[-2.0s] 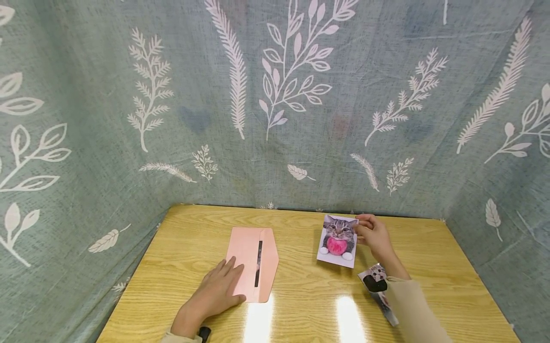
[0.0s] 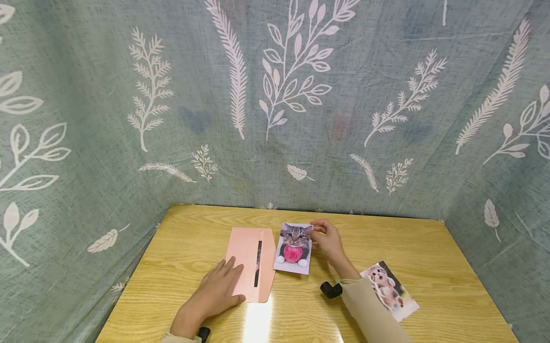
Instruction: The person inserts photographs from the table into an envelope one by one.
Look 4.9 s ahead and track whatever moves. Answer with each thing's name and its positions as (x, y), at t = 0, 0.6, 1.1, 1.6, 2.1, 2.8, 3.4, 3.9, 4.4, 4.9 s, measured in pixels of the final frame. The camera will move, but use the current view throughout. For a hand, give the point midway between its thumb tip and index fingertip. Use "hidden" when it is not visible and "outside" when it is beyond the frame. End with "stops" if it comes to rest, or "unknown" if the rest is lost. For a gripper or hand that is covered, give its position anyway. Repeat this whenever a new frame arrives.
photo of gray tabby cat with pink heart: (293, 248) (285, 249) (278, 252) (275, 258) (273, 261) (270, 262) stops
right hand: (304, 229) (297, 230) (290, 234) (286, 235) (282, 237) (276, 241) (271, 241) (268, 242) (274, 244) (273, 252)

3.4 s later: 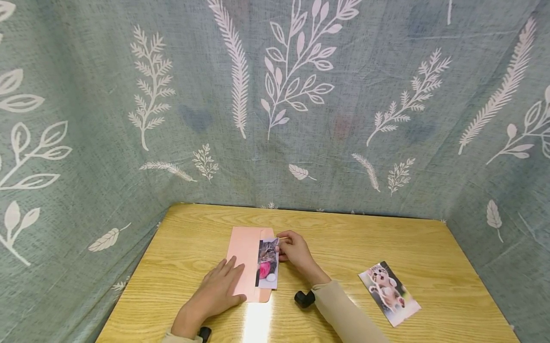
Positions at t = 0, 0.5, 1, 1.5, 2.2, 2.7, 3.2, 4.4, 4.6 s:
right hand: (272, 241) (269, 242) (275, 243) (274, 252) (273, 253) (269, 254) (265, 253) (258, 254) (258, 254)

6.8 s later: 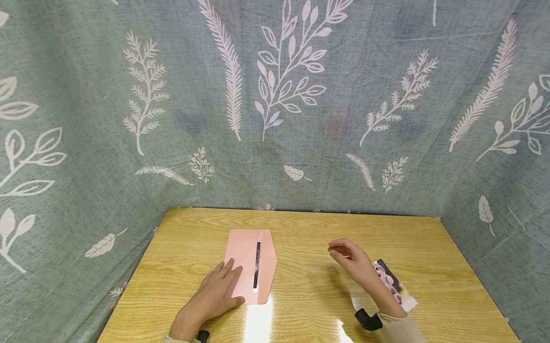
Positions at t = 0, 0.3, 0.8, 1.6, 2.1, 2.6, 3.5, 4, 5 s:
photo of white and ginger kitten: (393, 287) (393, 287) (393, 287) (384, 291) (384, 294) (384, 297) (360, 274) (341, 268) (301, 255)
right hand: (323, 250) (338, 252) (363, 252) (373, 269) (377, 269) (377, 269) (364, 251) (348, 247) (310, 236)

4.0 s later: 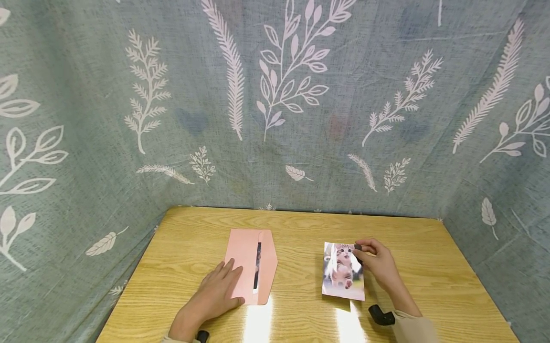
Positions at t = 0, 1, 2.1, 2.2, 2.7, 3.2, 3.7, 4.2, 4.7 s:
photo of white and ginger kitten: (343, 271) (302, 257) (280, 252) (279, 252) (273, 258) (270, 262) (268, 262) stops
right hand: (349, 248) (311, 236) (290, 233) (289, 234) (283, 236) (278, 240) (272, 241) (268, 242) (265, 243)

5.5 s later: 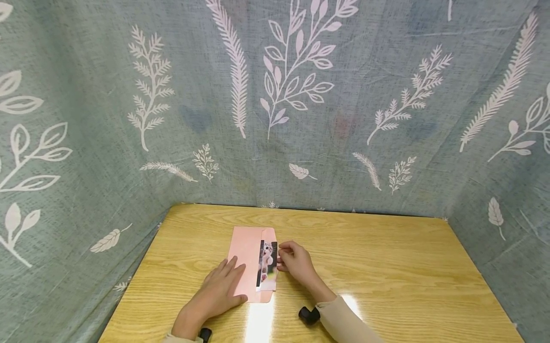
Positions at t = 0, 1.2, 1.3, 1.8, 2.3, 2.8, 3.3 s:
right hand: (272, 251) (271, 259) (270, 259) (264, 260) (261, 259) stops

